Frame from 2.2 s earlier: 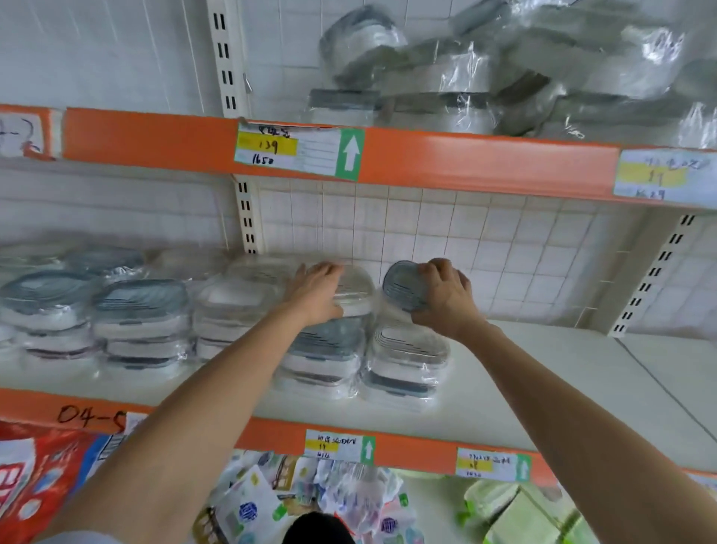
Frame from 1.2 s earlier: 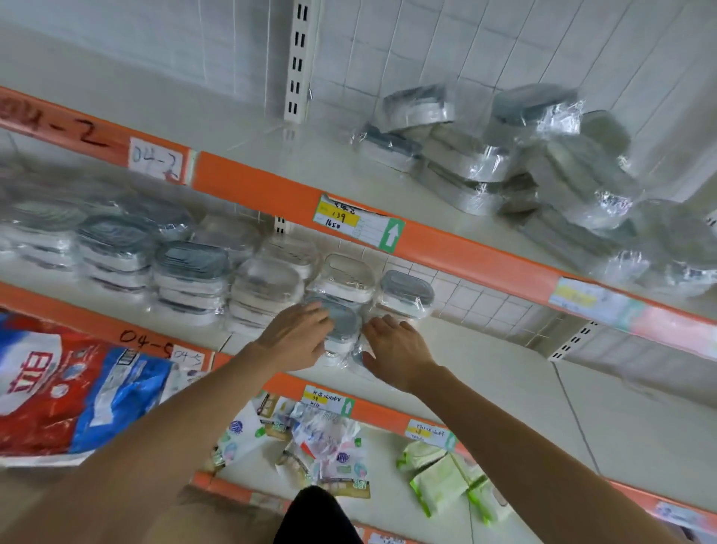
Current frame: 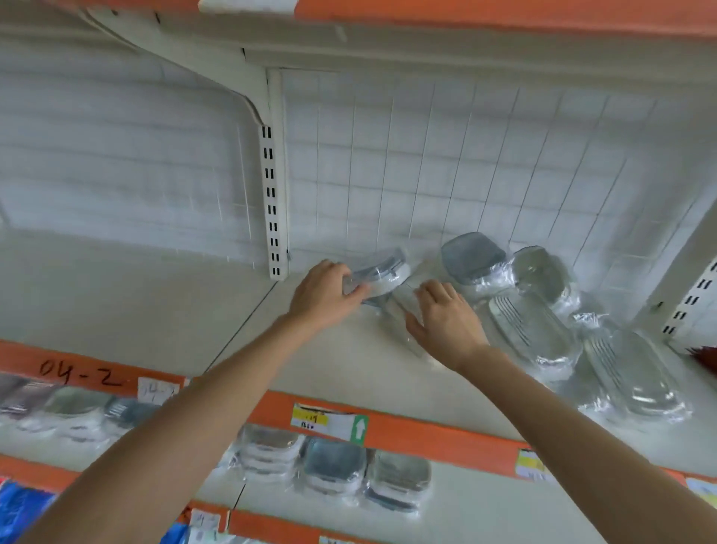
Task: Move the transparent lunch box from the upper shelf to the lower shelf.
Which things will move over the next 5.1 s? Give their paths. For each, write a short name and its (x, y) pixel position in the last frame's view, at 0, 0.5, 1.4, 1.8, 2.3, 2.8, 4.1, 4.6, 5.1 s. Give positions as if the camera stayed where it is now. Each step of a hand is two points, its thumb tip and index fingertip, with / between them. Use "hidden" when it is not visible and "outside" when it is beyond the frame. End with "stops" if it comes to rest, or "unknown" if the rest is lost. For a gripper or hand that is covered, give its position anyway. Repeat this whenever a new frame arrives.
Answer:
blue-lidded lunch box: (376, 273) (372, 269) (293, 361) (314, 372) (324, 477) (346, 516) (348, 446) (341, 446) (341, 446)
clear-lidded lunch box: (414, 303) (422, 302) (401, 380) (395, 379) (423, 486) outside (408, 447) (410, 456) (410, 456)
left hand: (367, 284)/(350, 277) (378, 279)/(343, 264) (314, 382)/(265, 324) (331, 414)/(290, 349) outside/(304, 436) outside/(346, 479) (341, 461)/(347, 427) (341, 507)/(350, 491) outside
right hand: (407, 312)/(417, 295) (405, 318)/(421, 290) (370, 410)/(423, 352) (372, 411)/(420, 356) outside/(459, 478) outside (403, 468)/(402, 438) (406, 499)/(406, 481) outside

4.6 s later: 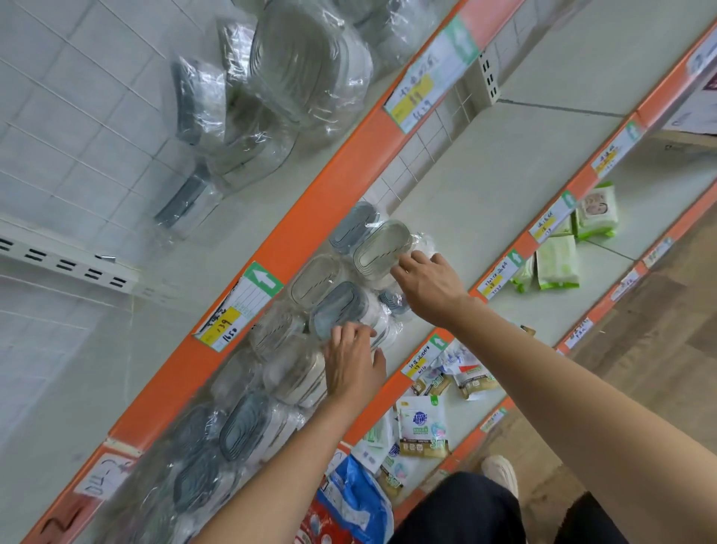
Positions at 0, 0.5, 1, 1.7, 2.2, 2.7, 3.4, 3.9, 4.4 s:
blue-lidded lunch box: (199, 103) (199, 103) (199, 103) (199, 102) (229, 87) (413, 52) (495, 233) (460, 205) (432, 200)
clear-lidded lunch box: (310, 62) (310, 62) (310, 62) (293, 75) (311, 47) (543, 19) (583, 187) (503, 157) (477, 145)
left hand: (378, 343)/(374, 327) (464, 278)/(455, 260) (313, 157)/(303, 139) (184, 41)/(168, 122) (229, 107)/(199, 93) (488, 21)/(358, 40) (533, 243)/(464, 233) (481, 212)/(442, 206) (439, 212)/(427, 202)
right hand: (408, 279)/(397, 269) (491, 225)/(469, 201) (356, 92)/(325, 64) (270, 142)/(268, 50) (307, 97)/outside (579, 70)/outside (598, 213)/(572, 169) (514, 161)/(488, 154) (484, 163)/(466, 147)

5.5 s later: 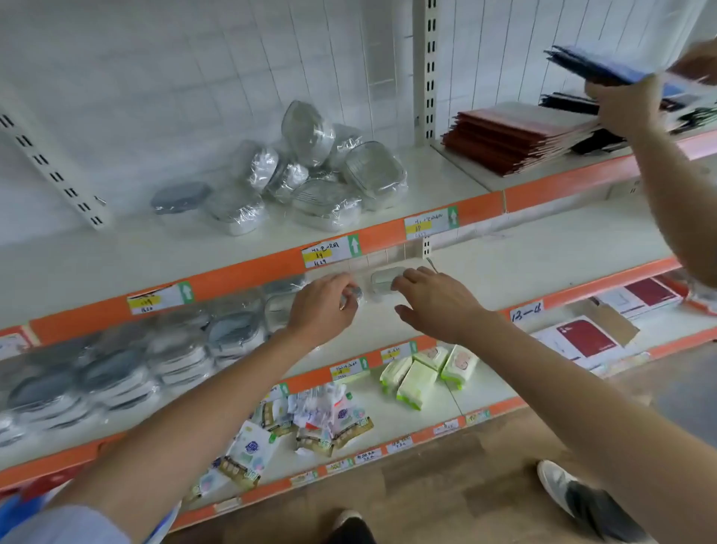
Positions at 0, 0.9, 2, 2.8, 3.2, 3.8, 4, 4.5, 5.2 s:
clear-lidded lunch box: (235, 209) (238, 207) (316, 280) (360, 347) (359, 323) (352, 328) stops
clear-lidded lunch box: (327, 204) (312, 201) (380, 268) (403, 341) (399, 313) stops
left hand: (350, 290)/(355, 284) (255, 228)/(242, 191) (327, 318)/(307, 253) (364, 362)/(352, 330) (362, 332)/(356, 308) (350, 351)/(349, 348) (350, 341)/(348, 343) (302, 250)/(303, 248) (232, 194)/(207, 188)
right hand: (393, 301)/(391, 281) (309, 213)/(320, 191) (386, 303)/(396, 248) (402, 358)/(409, 329) (401, 324)/(395, 308) (390, 343)/(388, 327) (382, 338)/(379, 321) (333, 262)/(328, 242) (265, 191)/(272, 162)

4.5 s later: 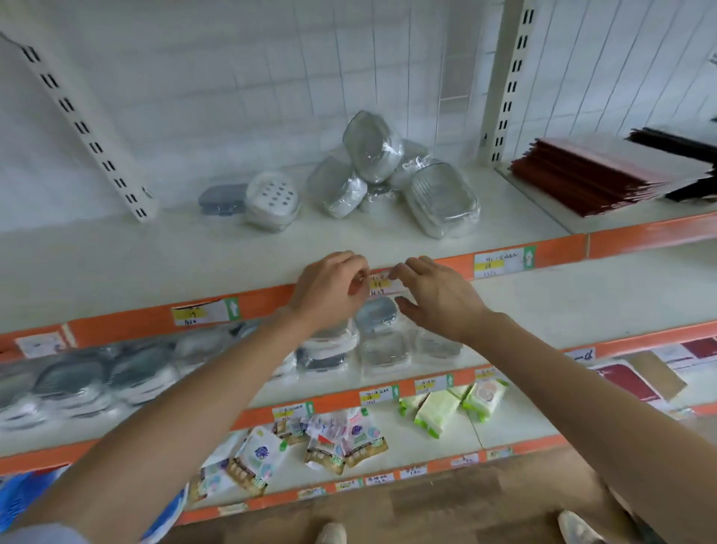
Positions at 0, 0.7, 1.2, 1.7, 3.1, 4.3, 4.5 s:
clear-lidded box with perforated base: (271, 200) (279, 205) (247, 211) (261, 223) (347, 355) (384, 301) (384, 301)
clear-lidded lunch box: (337, 186) (343, 189) (334, 225) (334, 230) (423, 361) (432, 299) (427, 296)
left hand: (364, 279)/(365, 277) (284, 202)/(258, 192) (241, 215)/(242, 183) (267, 232)/(257, 195) (349, 395)/(339, 319) (382, 313)/(377, 292) (381, 315)/(377, 292)
right hand: (397, 296)/(392, 272) (320, 203)/(331, 172) (313, 236)/(330, 201) (305, 234)/(330, 214) (416, 395)/(443, 334) (428, 315)/(445, 289) (431, 304)/(425, 286)

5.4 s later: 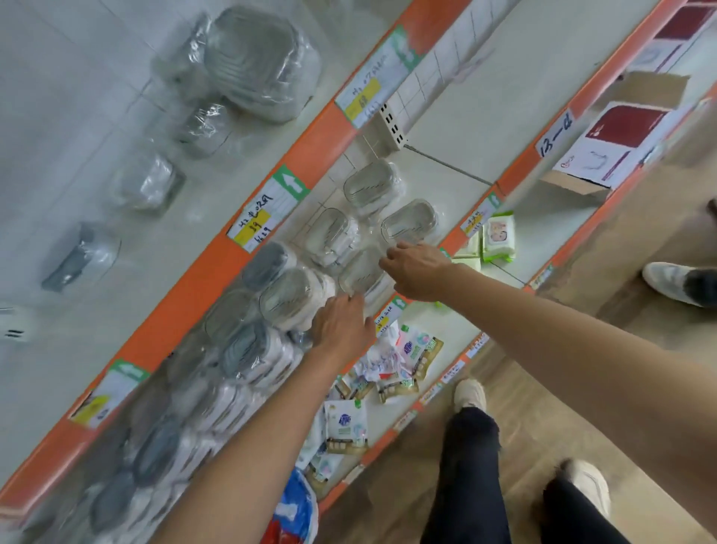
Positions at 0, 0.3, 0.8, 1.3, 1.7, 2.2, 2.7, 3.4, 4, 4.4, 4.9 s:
blue-lidded lunch box: (78, 258) (78, 258) (78, 258) (80, 256) (110, 248) (108, 246) (109, 252) (109, 267) (173, 255) (340, 305) (371, 273)
clear-lidded box with perforated base: (146, 181) (146, 181) (146, 181) (146, 181) (139, 178) (120, 199) (161, 199) (166, 220) (256, 180) (418, 256) (420, 236)
left hand: (368, 310)/(359, 295) (367, 298)/(362, 290) (177, 258)/(185, 261) (66, 276)/(39, 261) (107, 260)/(71, 235) (106, 262)/(80, 244) (111, 267)/(81, 253) (114, 294)/(57, 258) (197, 292)/(113, 244) (370, 331)/(307, 290) (389, 289)/(348, 261)
right hand: (392, 271)/(383, 260) (402, 270)/(384, 254) (264, 232)/(240, 211) (137, 227)/(124, 200) (139, 228)/(131, 183) (93, 184)/(89, 164) (95, 204)/(129, 161) (162, 251)/(143, 203) (281, 237)/(237, 131) (439, 295)/(419, 216) (442, 252)/(417, 204)

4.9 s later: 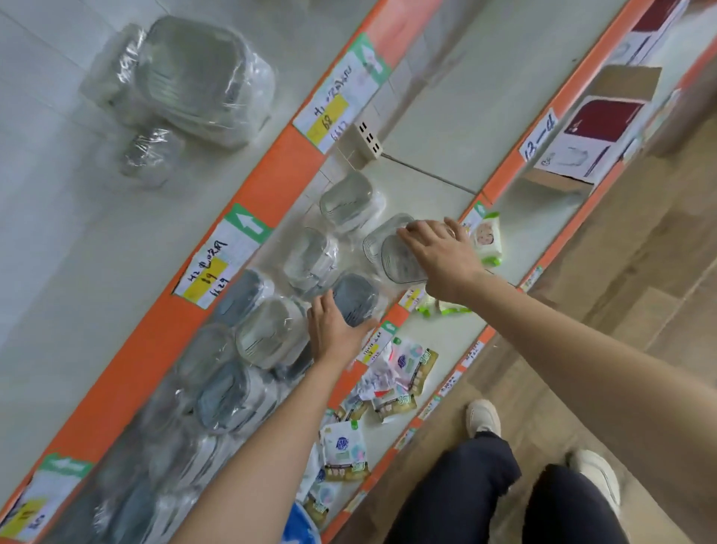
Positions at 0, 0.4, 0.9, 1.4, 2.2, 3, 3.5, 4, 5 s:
blue-lidded lunch box: (355, 298) (342, 283) (338, 278) (341, 287) stops
clear-lidded box with perforated base: (406, 257) (377, 235) (377, 222) (376, 230) (376, 230) (376, 230) (376, 230) (376, 230) hidden
clear-lidded lunch box: (146, 156) (146, 156) (146, 156) (146, 156) (146, 156) (117, 216) (110, 294) (84, 293) (321, 259)
clear-lidded lunch box: (204, 81) (204, 81) (204, 81) (204, 81) (204, 81) (168, 170) (178, 200) (198, 184) (391, 219)
left hand: (377, 317)/(330, 287) (362, 295)/(322, 269) (354, 296)/(328, 267) (374, 335)/(364, 312) (180, 216)/(185, 202) (134, 216)/(101, 211) (126, 322)/(76, 259) (137, 322)/outside (345, 275)/(295, 258)
right hand: (430, 274)/(400, 223) (390, 237)/(358, 212) (390, 244)/(373, 227) (407, 270)/(390, 262) (253, 164)/(230, 130) (171, 215)/(124, 115) (180, 243)/(153, 154) (252, 235)/(154, 118) (410, 245)/(394, 186)

